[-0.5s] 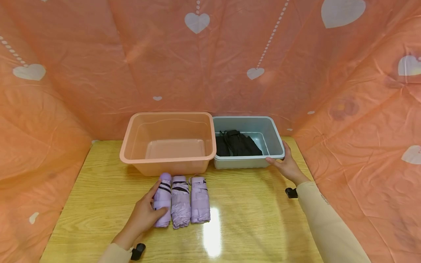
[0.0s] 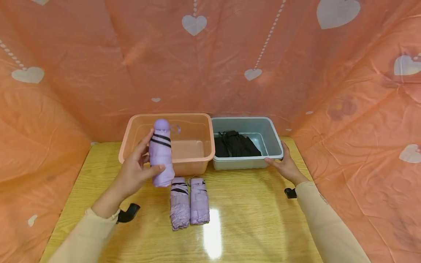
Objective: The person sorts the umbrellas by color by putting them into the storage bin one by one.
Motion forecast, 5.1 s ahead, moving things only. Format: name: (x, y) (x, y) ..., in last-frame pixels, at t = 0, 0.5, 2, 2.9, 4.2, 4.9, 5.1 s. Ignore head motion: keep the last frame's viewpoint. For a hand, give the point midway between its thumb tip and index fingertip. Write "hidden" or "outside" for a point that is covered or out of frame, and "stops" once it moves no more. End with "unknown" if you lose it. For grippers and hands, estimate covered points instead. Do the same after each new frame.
slim purple folded umbrella: (161, 153) (182, 126) (188, 138) (185, 145) (186, 149) stops
left hand: (156, 149) (180, 118) (188, 131) (187, 141) unknown

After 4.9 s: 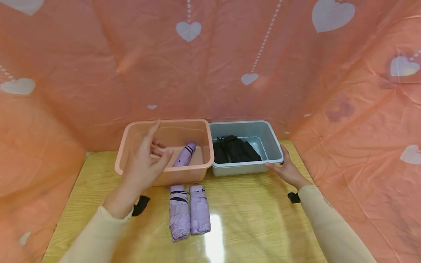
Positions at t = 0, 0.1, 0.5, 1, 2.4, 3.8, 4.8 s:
purple folded umbrella with black stripes: (180, 213) (180, 213) (180, 213) (181, 212) (179, 214) (165, 136) (172, 128)
left hand: (166, 136) (164, 162) (169, 197) (177, 202) (181, 207) (166, 134) (173, 126)

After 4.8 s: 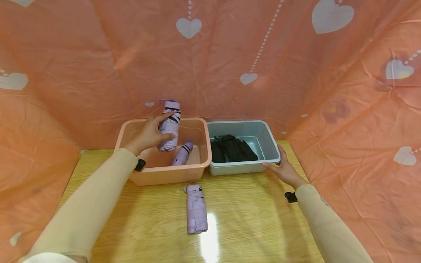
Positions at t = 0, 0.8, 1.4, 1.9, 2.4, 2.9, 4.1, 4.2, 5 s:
purple folded umbrella with black stripes: (170, 126) (171, 132) (169, 138) (169, 147) (168, 152) (168, 154) (166, 157) stops
left hand: (171, 124) (174, 131) (173, 138) (173, 147) (171, 150) (170, 153) (169, 120) (169, 119) (180, 195)

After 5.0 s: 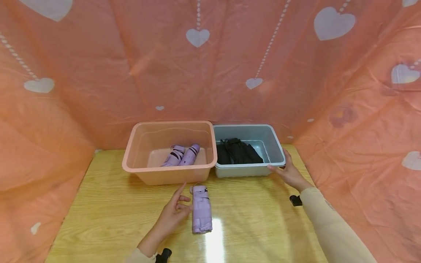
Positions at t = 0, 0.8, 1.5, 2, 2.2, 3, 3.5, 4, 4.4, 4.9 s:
flat purple folded umbrella: (201, 210) (202, 209) (202, 209) (202, 210) (202, 209) (205, 208) (194, 179) (171, 121) (166, 122) (164, 118)
left hand: (186, 194) (199, 202) (205, 209) (204, 209) (203, 209) (205, 209) (190, 181) (170, 124) (166, 123) (165, 120)

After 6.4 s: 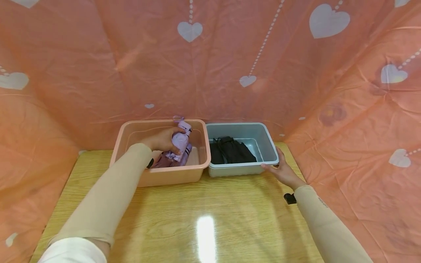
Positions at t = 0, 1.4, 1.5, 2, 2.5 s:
flat purple folded umbrella: (178, 142) (182, 151) (182, 152) (192, 154) (192, 154)
left hand: (180, 144) (183, 154) (181, 155) (182, 150) (179, 131)

